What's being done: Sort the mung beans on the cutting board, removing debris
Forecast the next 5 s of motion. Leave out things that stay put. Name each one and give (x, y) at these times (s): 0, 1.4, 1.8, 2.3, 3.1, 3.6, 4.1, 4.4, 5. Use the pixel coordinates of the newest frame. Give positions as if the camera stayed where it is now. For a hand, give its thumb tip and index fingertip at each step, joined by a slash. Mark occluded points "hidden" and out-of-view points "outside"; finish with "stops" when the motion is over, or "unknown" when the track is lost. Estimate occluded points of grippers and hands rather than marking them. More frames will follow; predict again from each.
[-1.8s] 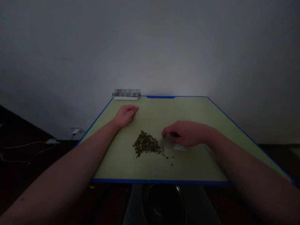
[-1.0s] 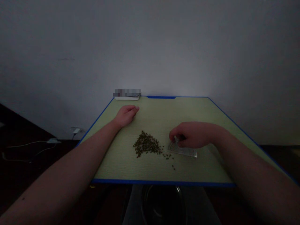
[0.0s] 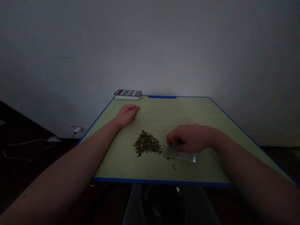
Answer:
clear plastic protractor: (180, 153) (185, 160) (183, 159) (184, 160) (178, 155) (185, 151) (179, 150) (182, 145) (184, 138)
right hand: (180, 149)/(172, 149) (185, 155)/(179, 155) (183, 152)/(177, 151) (184, 155)/(177, 154) (179, 150)/(174, 147) (186, 146)/(182, 146) (181, 145)/(177, 143) (184, 140)/(180, 139) (188, 133)/(181, 133)

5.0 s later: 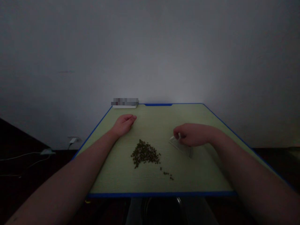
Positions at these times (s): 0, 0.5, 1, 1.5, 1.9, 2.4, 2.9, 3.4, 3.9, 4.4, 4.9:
clear plastic protractor: (181, 145) (176, 144) (178, 137) (175, 153) (178, 160) (177, 158) (173, 157) (171, 158) (177, 153) (179, 143) (173, 142)
right hand: (184, 141)/(178, 140) (177, 141)/(172, 139) (179, 135)/(172, 133) (173, 151)/(164, 150) (174, 156)/(167, 156) (175, 153)/(170, 153) (173, 152)/(168, 150) (172, 153)/(167, 151) (176, 147)/(172, 147) (182, 139)/(179, 140) (174, 139)/(167, 138)

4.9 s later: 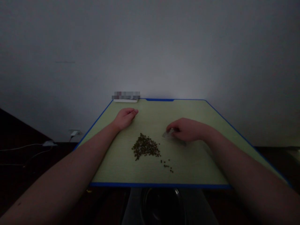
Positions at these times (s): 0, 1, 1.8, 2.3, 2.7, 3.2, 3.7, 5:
clear plastic protractor: (174, 137) (174, 148) (175, 145) (174, 147) (173, 149) (175, 152) (174, 154) (179, 153)
right hand: (175, 134)/(168, 133) (171, 145)/(163, 145) (174, 141)/(167, 141) (172, 144)/(165, 144) (171, 147)/(163, 147) (173, 149)/(165, 150) (172, 150)/(165, 151) (178, 146)/(174, 147)

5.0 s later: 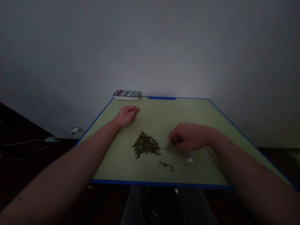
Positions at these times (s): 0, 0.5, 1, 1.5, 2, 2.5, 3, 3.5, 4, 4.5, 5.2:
clear plastic protractor: (180, 152) (178, 147) (178, 152) (174, 154) (176, 150) (174, 150) (171, 152) (163, 155) (166, 171) (170, 175) (168, 166)
small cluster of mung beans: (166, 166) (166, 166) (166, 166) (166, 166) (166, 166) (166, 166) (166, 166) (164, 166) (165, 179) (164, 184) hidden
right hand: (180, 145)/(175, 146) (176, 144)/(168, 145) (176, 147)/(169, 147) (174, 148)/(168, 148) (176, 144)/(170, 145) (174, 146)/(166, 146) (172, 147)/(164, 148) (165, 151)/(156, 153) (169, 165)/(164, 168) (171, 171)/(165, 174) (170, 158)/(166, 159)

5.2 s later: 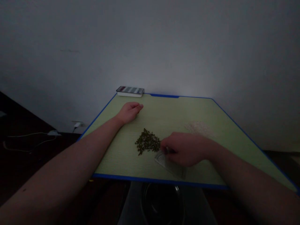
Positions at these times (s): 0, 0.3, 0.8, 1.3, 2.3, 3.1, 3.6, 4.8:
clear plastic protractor: (170, 164) (178, 159) (176, 157) (181, 151) (186, 139) (187, 130) (177, 149) (173, 155)
right hand: (173, 156)/(168, 157) (179, 151)/(178, 152) (177, 148)/(175, 151) (182, 143)/(179, 144) (188, 133)/(184, 135) (189, 126)/(187, 128) (176, 145)/(171, 147) (174, 149)/(171, 152)

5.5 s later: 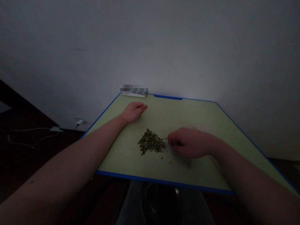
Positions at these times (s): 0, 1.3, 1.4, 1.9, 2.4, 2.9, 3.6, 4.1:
clear plastic protractor: (178, 155) (185, 155) (182, 155) (186, 152) (184, 146) (185, 141) (170, 133) (182, 153)
right hand: (179, 147)/(175, 150) (187, 148)/(183, 150) (184, 147)/(181, 149) (189, 145)/(184, 147) (186, 140)/(183, 142) (187, 135)/(183, 137) (171, 129)/(163, 127) (182, 145)/(177, 147)

